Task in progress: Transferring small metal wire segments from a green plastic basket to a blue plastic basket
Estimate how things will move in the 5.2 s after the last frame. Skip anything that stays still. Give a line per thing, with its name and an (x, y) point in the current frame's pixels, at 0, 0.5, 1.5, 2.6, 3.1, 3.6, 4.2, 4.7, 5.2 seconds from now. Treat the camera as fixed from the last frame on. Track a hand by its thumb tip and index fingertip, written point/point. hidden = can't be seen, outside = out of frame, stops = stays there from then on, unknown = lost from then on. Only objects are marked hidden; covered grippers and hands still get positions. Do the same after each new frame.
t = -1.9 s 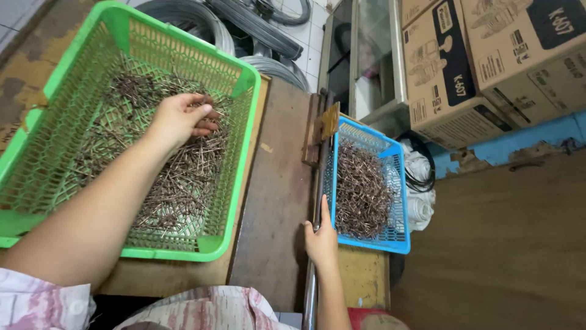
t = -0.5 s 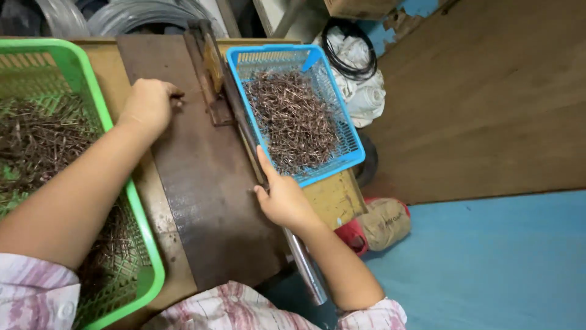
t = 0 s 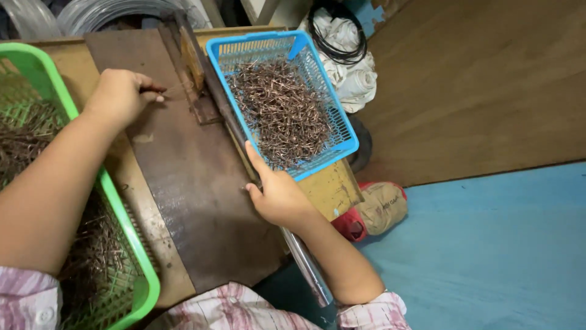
steel lever handle of the bending press: (251, 167) (250, 164) (240, 162) (245, 166) (246, 167) (241, 161) (239, 155) (240, 157) (239, 167)
copper-colored wire loop: (174, 94) (176, 85) (202, 82) (200, 81) (200, 81) hidden hidden hidden hidden
left hand: (159, 95)/(163, 88) (162, 97)/(160, 87) (191, 88)/(192, 80) (177, 88)/(158, 53) (285, 151)/(279, 126) (284, 152)/(281, 127) (278, 154)/(275, 136) (278, 155)/(275, 136) (192, 84)/(160, 56)
right hand: (249, 187)/(247, 140) (251, 186)/(248, 140) (241, 192)/(239, 148) (244, 191)/(249, 160) (241, 188)/(253, 182) (243, 186)/(253, 184) (248, 188)/(256, 192) (246, 185)/(255, 188) (241, 192)/(246, 156)

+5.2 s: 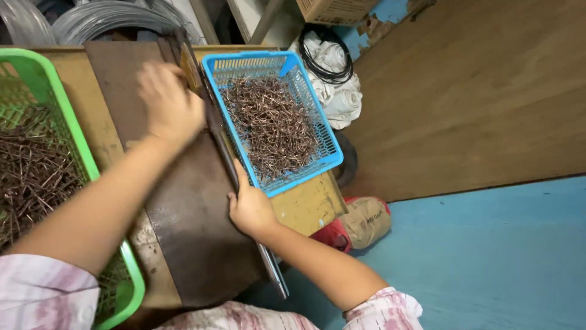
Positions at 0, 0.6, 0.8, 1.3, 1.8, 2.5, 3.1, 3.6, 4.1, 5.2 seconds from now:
steel lever handle of the bending press: (232, 172) (230, 174) (243, 169) (243, 176) (236, 173) (231, 168) (242, 177) (244, 156) (245, 163) (249, 166)
copper-colored wire loop: hidden (184, 95) (189, 103) (210, 127) (194, 122) hidden hidden hidden hidden hidden
left hand: (191, 92)/(163, 65) (175, 92)/(171, 90) (181, 102)/(183, 99) (196, 142)/(193, 139) (178, 124)/(171, 119) (202, 177)/(177, 104) (126, 168)/(102, 135) (65, 161)/outside (69, 172)/(51, 176) (25, 157)/(32, 151)
right hand: (232, 196)/(239, 162) (228, 201)/(233, 158) (236, 188)/(242, 138) (240, 200)/(247, 158) (231, 198)/(242, 161) (226, 198)/(239, 162) (229, 192)/(241, 158) (238, 178)/(247, 147) stops

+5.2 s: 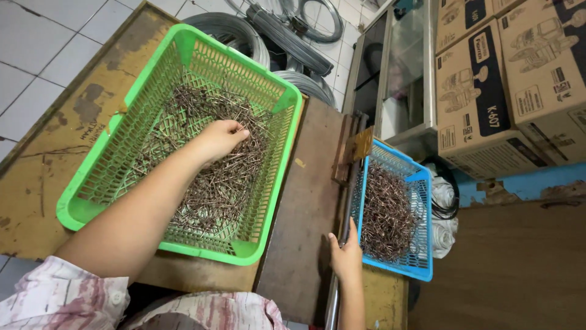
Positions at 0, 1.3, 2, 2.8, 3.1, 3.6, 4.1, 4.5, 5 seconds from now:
steel lever handle of the bending press: (344, 229) (345, 227) (345, 229) (344, 227) (346, 229) (346, 228) (345, 236) (368, 232) (371, 234)
copper-colored wire loop: hidden hidden hidden hidden hidden (269, 140) (305, 151) (329, 154) (332, 159)
left hand: (248, 133)/(247, 132) (256, 136)/(262, 133) (239, 142)/(221, 103) (256, 152)/(256, 141) (261, 155)/(262, 146) (260, 151)/(265, 141) (284, 158)/(289, 157) (311, 162)/(317, 157) (320, 158)/(327, 155)
right hand: (332, 234)/(351, 217) (332, 236)/(350, 220) (333, 237)/(351, 220) (332, 236)/(350, 219) (331, 236)/(349, 219) (332, 238)/(353, 215) (334, 244)/(354, 215) (355, 246)/(372, 213) (360, 250)/(373, 219)

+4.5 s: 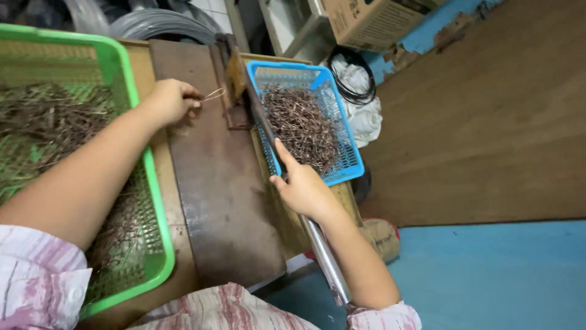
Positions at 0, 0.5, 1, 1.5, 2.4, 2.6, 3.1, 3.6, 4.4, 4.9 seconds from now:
steel lever handle of the bending press: (279, 160) (282, 163) (270, 162) (262, 163) (265, 166) stops
copper-colored wire loop: (213, 94) (224, 98) (238, 97) (238, 95) (240, 93) (240, 93) hidden hidden hidden (227, 99)
left hand: (201, 112)/(206, 104) (212, 102)/(218, 95) (225, 99)/(228, 95) (226, 98)/(228, 93) (302, 159)/(302, 137) (304, 164)/(302, 140) (304, 168)/(302, 148) (302, 171)/(301, 152) (228, 106)/(219, 92) (207, 100)/(214, 101)
right hand: (272, 181)/(275, 139) (276, 184)/(279, 145) (266, 187)/(273, 150) (261, 187)/(267, 152) (258, 188)/(269, 187) (261, 189)/(271, 193) (263, 193)/(269, 200) (260, 193)/(268, 204) (257, 191)/(268, 159) (258, 195)/(266, 156)

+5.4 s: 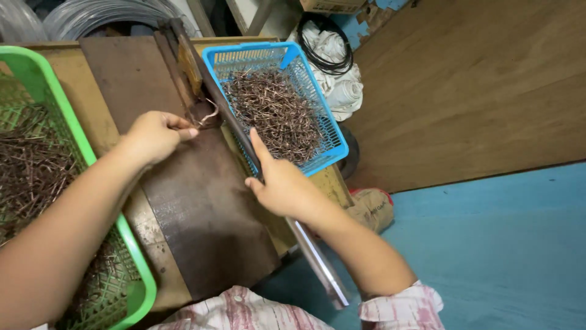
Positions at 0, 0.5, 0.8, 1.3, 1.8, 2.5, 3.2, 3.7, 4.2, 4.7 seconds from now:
steel lever handle of the bending press: (255, 160) (236, 166) (235, 168) (232, 163) (233, 167) (246, 153) (248, 160) stops
copper-colored wire loop: (209, 115) (210, 111) (145, 146) hidden hidden hidden hidden hidden hidden hidden
left hand: (195, 137)/(194, 133) (203, 135)/(196, 126) (147, 152)/(119, 163) (227, 157)/(180, 73) (231, 194)/(227, 146) (59, 167)/outside (79, 215)/(60, 186) (50, 221)/(34, 200) outside (8, 166)/(13, 154)
right hand: (248, 183)/(253, 131) (234, 195)/(242, 156) (234, 193)/(243, 156) (232, 193)/(242, 158) (233, 194)/(241, 159) (243, 176)/(251, 144) (241, 176)/(249, 145) (239, 176)/(246, 146) stops

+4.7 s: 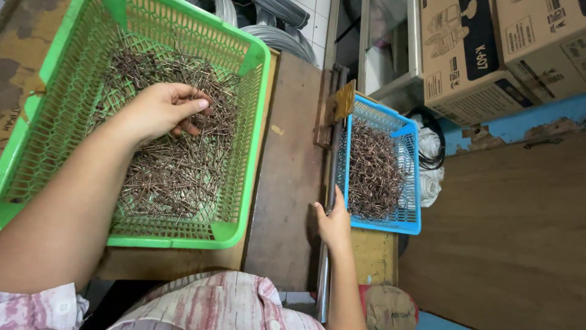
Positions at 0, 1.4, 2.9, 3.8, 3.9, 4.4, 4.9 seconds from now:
copper-colored wire loop: (207, 106) (309, 122) (330, 122) (337, 123) stops
left hand: (206, 106)/(209, 100) (287, 126)/(290, 118) (307, 122)/(313, 119) (299, 116)/(308, 96) (320, 114)/(330, 96) (366, 209)/(372, 187) (366, 211)/(367, 191)
right hand: (317, 204)/(334, 185) (318, 215)/(339, 182) (326, 211)/(343, 180) (323, 210)/(341, 186) (323, 210)/(338, 190) (316, 209)/(322, 218) (316, 214)/(319, 223)

